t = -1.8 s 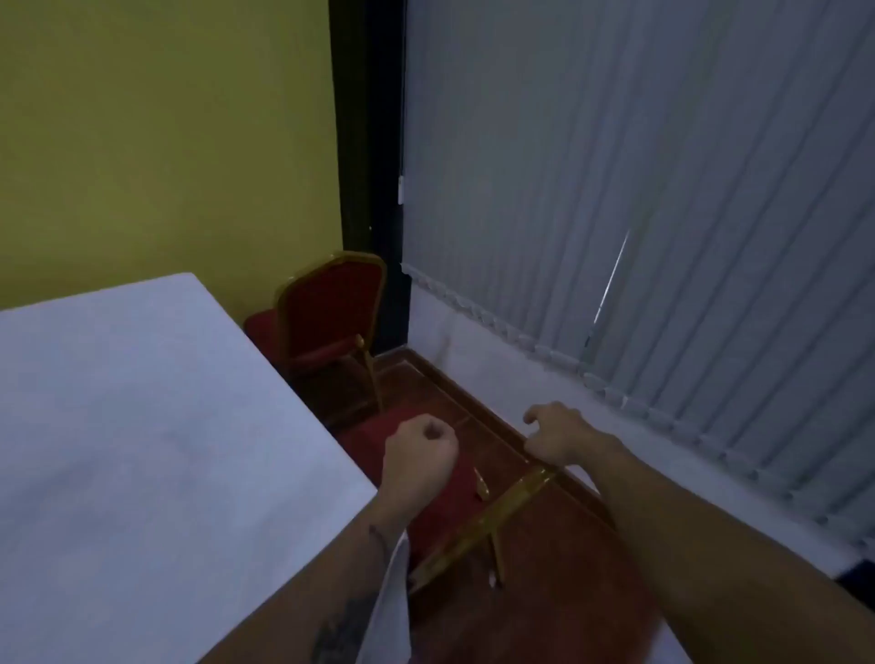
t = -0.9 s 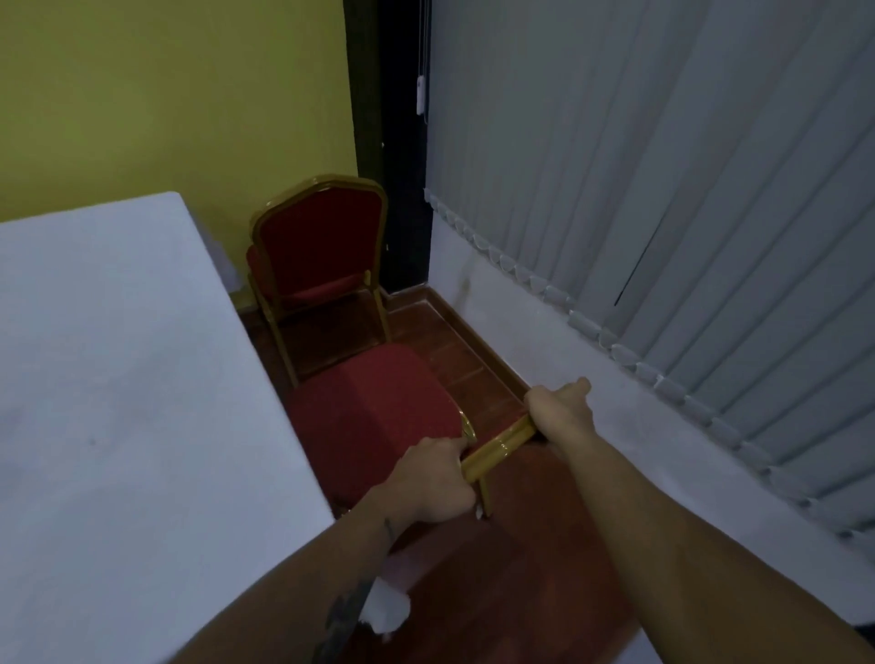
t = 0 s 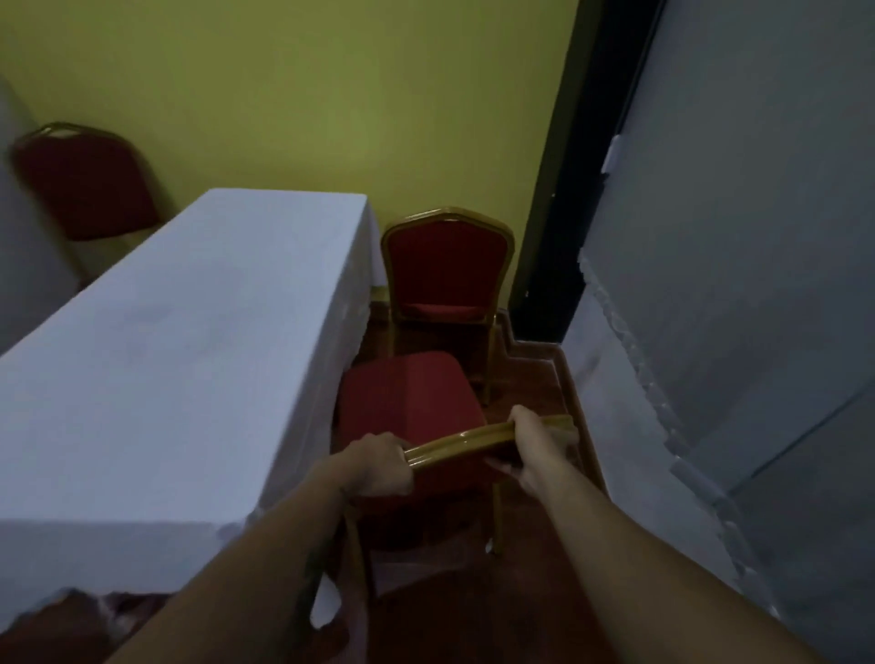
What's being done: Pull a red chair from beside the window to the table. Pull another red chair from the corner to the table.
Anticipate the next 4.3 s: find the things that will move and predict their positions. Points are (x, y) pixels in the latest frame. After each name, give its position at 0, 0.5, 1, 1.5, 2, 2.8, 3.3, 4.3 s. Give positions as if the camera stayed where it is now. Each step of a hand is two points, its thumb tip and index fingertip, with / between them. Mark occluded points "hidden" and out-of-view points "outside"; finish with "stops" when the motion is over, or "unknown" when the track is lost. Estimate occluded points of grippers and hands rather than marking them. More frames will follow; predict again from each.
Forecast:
red chair with gold frame: (437, 438) (457, 479) (463, 469) (462, 434) (430, 402) (420, 366) (421, 361) hidden
left hand: (408, 487)/(415, 472) (474, 536)/(468, 518) (499, 504)/(480, 485) (488, 468)/(470, 457) (488, 406)/(456, 402) (444, 370)/(416, 365) (439, 377)/(420, 372) (462, 210)/(458, 203)
right hand: (504, 420)/(503, 421) (546, 430)/(550, 423) (523, 389)/(532, 374) (497, 383)/(510, 365) (479, 333)/(480, 318) (430, 304)/(430, 291) (422, 294)/(427, 292) (504, 228)/(491, 218)

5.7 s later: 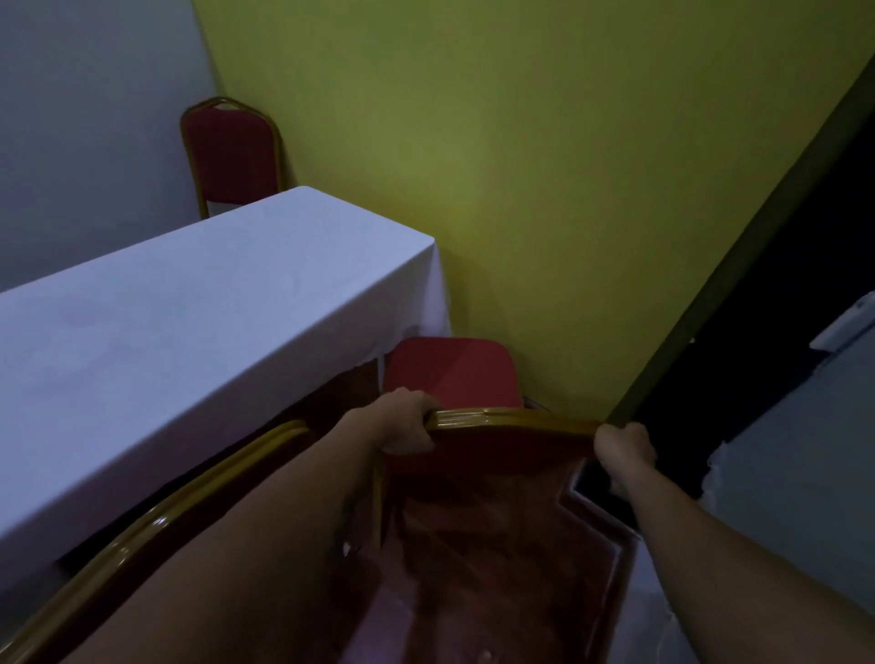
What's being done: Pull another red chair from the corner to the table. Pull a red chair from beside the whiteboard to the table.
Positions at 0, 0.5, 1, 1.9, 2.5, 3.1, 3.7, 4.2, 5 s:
red chair with gold frame: (479, 431) (472, 433) (446, 440) (413, 388) (400, 366) (396, 353) stops
left hand: (429, 443)/(438, 430) (430, 465)/(430, 456) (483, 498)/(469, 481) (448, 413)/(444, 394) (402, 382)/(406, 368) (326, 375)/(331, 366) outside unknown
right hand: (604, 438)/(610, 432) (539, 417)/(547, 423) (568, 404)/(564, 413) (494, 326)/(493, 331) (449, 302)/(451, 305) (415, 291)/(437, 266) outside outside outside

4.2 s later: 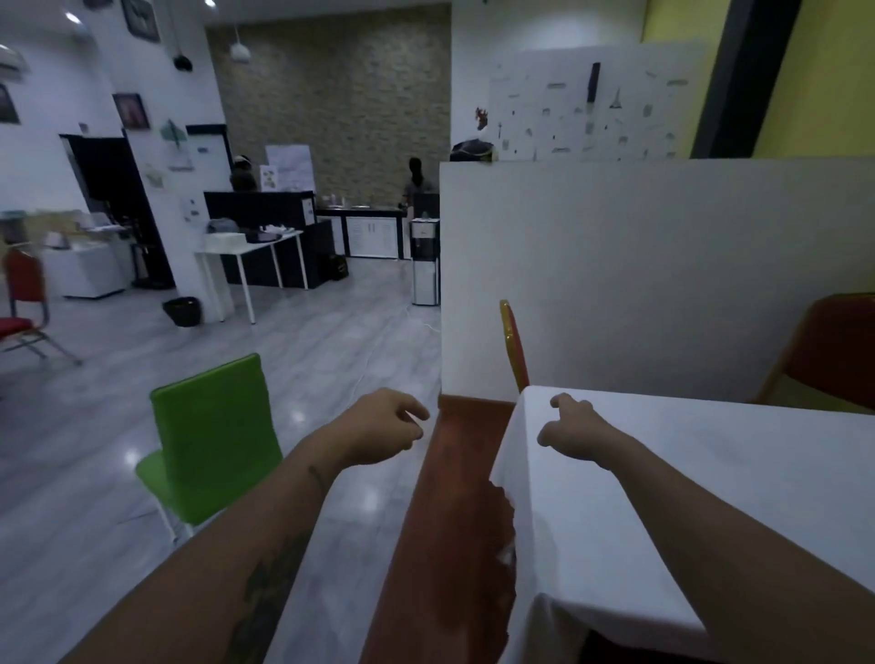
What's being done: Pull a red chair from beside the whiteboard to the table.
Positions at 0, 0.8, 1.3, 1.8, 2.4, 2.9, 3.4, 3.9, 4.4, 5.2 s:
red chair with gold frame: (515, 352) (530, 376) (550, 373) (564, 356) (570, 346) (571, 347) (552, 333) (543, 331) (558, 331) (594, 337)
left hand: (414, 428)/(428, 416) (447, 299)/(457, 294) (480, 313)/(502, 304) (527, 310)/(534, 309) (551, 296)/(550, 308) (552, 302)/(547, 303) (550, 297)/(558, 297) (553, 297)/(563, 297) (582, 302)/(598, 304) (639, 313)/(664, 323)
right hand: (540, 434)/(553, 401) (501, 331)/(511, 325) (495, 325)/(511, 325) (526, 323)/(535, 319) (547, 334)/(552, 334) (540, 332)/(547, 337) (522, 320)/(525, 324) (515, 315)/(516, 320) (536, 311)/(537, 318) (577, 314)/(577, 323)

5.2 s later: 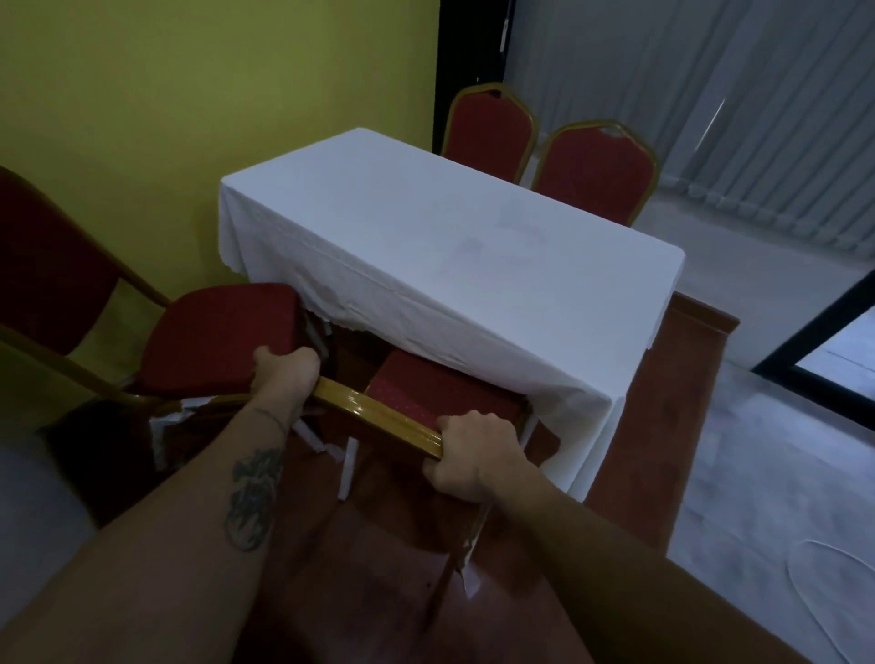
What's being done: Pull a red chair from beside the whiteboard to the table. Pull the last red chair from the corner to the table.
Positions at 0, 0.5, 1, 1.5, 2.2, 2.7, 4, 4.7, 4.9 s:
red chair with gold frame: (417, 418) (394, 403) (392, 387) (328, 338) stops
red chair with gold frame: (157, 326) (157, 326) (157, 326) (157, 326) (157, 326) (101, 336) (193, 340) (250, 345) (259, 341)
left hand: (308, 360)/(265, 348) (304, 337)/(273, 344) (283, 316)/(257, 329) (74, 261)/(92, 270) outside outside outside (62, 253)/(60, 274) (101, 260)/(75, 271)
right hand: (422, 460)/(442, 442) (398, 431)/(412, 419) (370, 409)/(373, 373) (208, 284)/(202, 263) outside outside outside (84, 319)/(100, 295) (135, 309)/(128, 290)

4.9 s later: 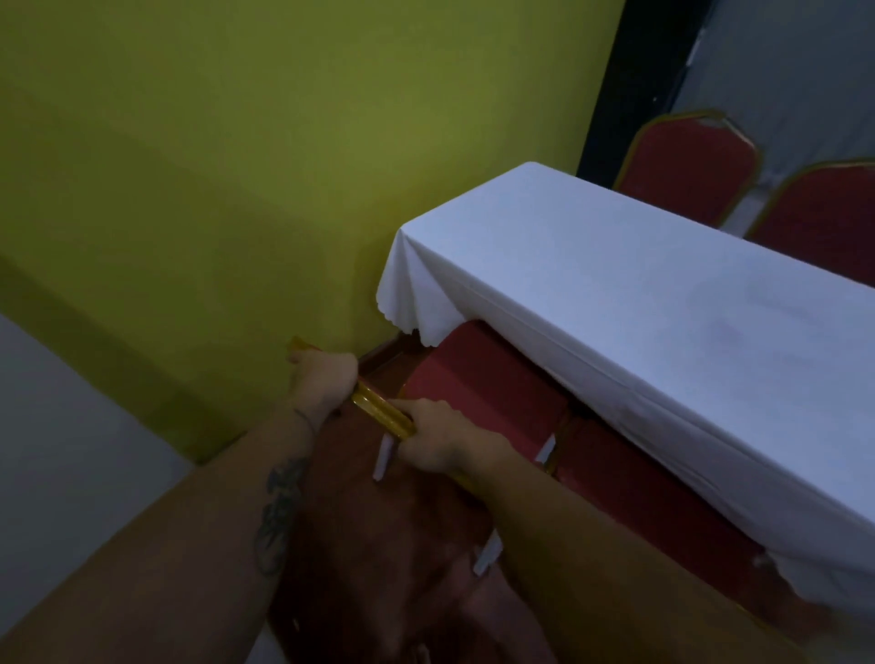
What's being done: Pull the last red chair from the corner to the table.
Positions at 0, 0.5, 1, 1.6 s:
red chair with gold frame: (649, 513) (649, 513) (658, 539) (634, 501)
red chair with gold frame: (431, 411) (442, 391) (447, 397) (458, 378)
left hand: (345, 365)/(309, 368) (341, 317)/(323, 325) (379, 344)/(318, 333) (389, 316)/(336, 300)
right hand: (404, 450)/(381, 410) (419, 423)/(415, 388) (549, 492)/(557, 490) (525, 446)/(547, 451)

